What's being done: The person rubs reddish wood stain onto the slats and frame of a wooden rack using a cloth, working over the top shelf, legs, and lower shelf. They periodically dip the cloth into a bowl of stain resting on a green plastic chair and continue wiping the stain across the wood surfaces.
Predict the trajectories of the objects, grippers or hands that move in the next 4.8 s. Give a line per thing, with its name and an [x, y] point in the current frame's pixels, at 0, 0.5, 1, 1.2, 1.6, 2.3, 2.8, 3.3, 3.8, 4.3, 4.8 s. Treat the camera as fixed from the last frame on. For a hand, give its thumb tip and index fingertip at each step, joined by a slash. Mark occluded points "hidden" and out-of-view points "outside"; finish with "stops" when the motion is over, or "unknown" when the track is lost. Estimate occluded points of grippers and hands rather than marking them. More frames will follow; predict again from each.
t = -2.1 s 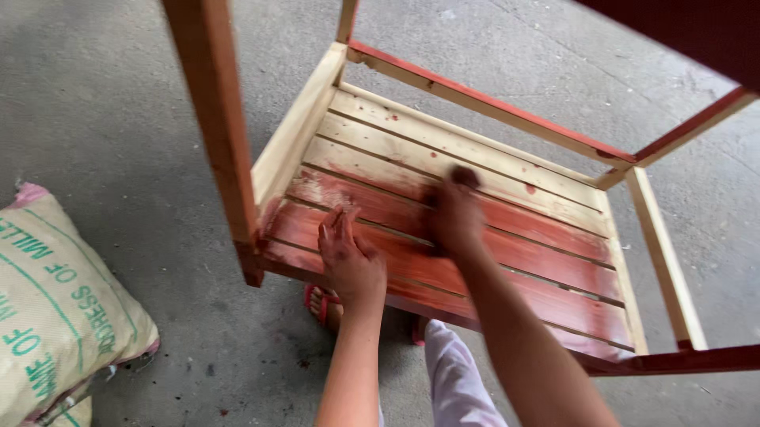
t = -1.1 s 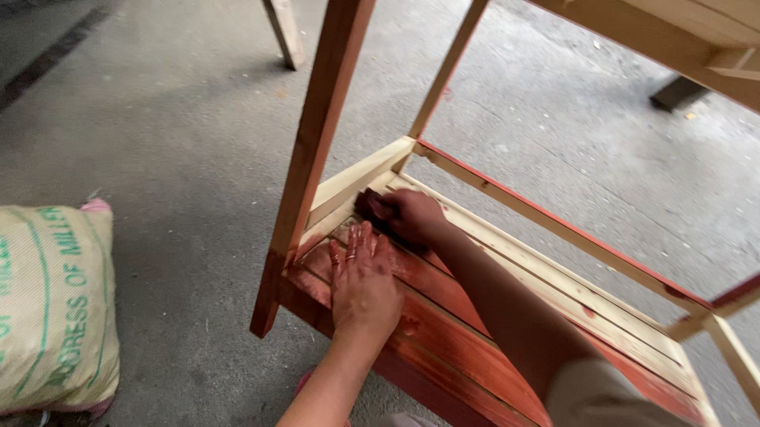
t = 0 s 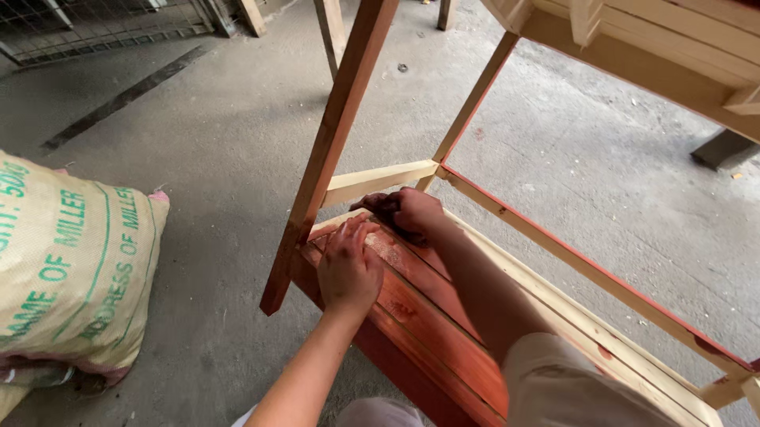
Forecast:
dark stain-soaked cloth: [387, 210] [500, 298] [383, 244] [454, 303] [363, 229] [372, 218] [534, 353] [414, 221] [589, 348] [449, 247] [454, 253]
left hand: [366, 248]/[367, 222] [373, 248]/[381, 228] [352, 242]/[365, 207] [350, 243]/[360, 210] [349, 240]/[356, 210] [353, 242]/[368, 216] [369, 249]/[375, 227] [368, 254]/[377, 241] [446, 276]/[449, 243] [410, 245]/[413, 220] [409, 238]/[409, 224]
right hand: [396, 216]/[387, 203] [501, 294]/[494, 284] [383, 236]/[383, 238] [457, 301]/[448, 291] [351, 233]/[352, 220] [381, 229]/[371, 211] [533, 351]/[527, 340] [422, 226]/[419, 218] [585, 340]/[594, 340] [450, 244]/[456, 248] [454, 256]/[453, 256]

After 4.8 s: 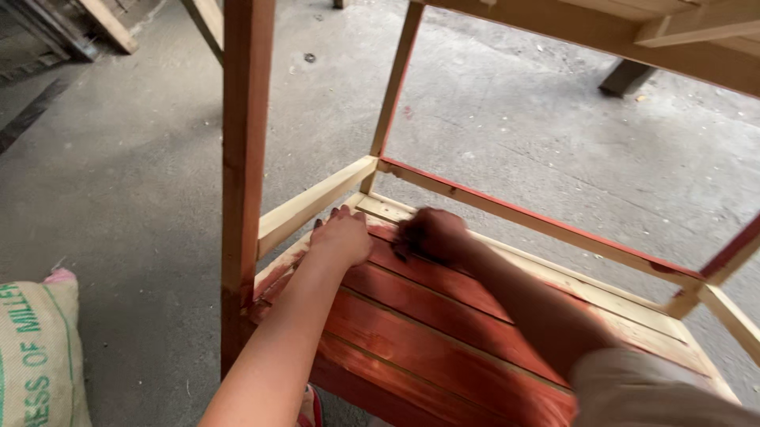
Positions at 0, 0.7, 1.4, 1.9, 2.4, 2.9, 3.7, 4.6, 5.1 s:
dark stain-soaked cloth: [408, 237] [396, 225] [356, 208] [384, 232] [385, 237] [398, 239] [518, 273] [507, 268] [369, 204]
left hand: [360, 236]/[356, 220] [345, 236]/[338, 221] [341, 241]/[326, 226] [346, 249]/[333, 232] [344, 248]/[336, 226] [354, 248]/[336, 223] [361, 267]/[341, 228] [361, 277]/[343, 232] [363, 278]/[345, 235]
right hand: [409, 240]/[408, 240] [401, 225]/[399, 217] [366, 212]/[359, 202] [390, 232]/[393, 227] [395, 236]/[386, 230] [400, 240]/[395, 238] [525, 284]/[513, 261] [509, 269]/[505, 255] [372, 210]/[367, 199]

